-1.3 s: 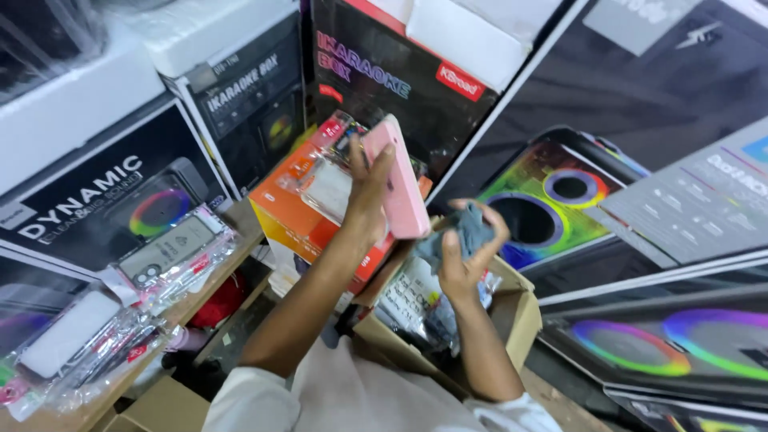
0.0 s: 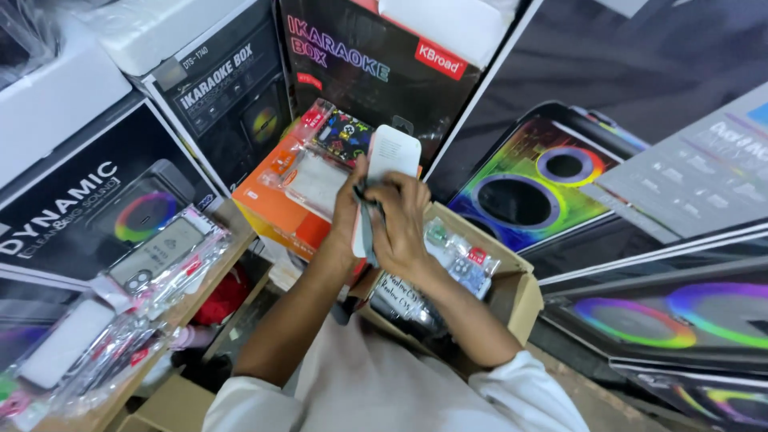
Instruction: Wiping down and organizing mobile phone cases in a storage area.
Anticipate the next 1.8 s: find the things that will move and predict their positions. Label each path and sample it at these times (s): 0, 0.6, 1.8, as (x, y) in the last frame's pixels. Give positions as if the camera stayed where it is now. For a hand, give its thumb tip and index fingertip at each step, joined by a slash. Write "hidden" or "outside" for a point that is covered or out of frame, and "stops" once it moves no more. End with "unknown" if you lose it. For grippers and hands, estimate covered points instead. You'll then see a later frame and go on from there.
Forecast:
pink phone case: (386, 180) (299, 211) (469, 294)
grey-blue cleaning cloth: (370, 218) (353, 154) (377, 162)
left hand: (361, 153)/(381, 169) (271, 186)/(295, 175) (435, 266)/(450, 250)
right hand: (368, 207)/(363, 194) (374, 168)/(372, 148) (463, 270)/(484, 239)

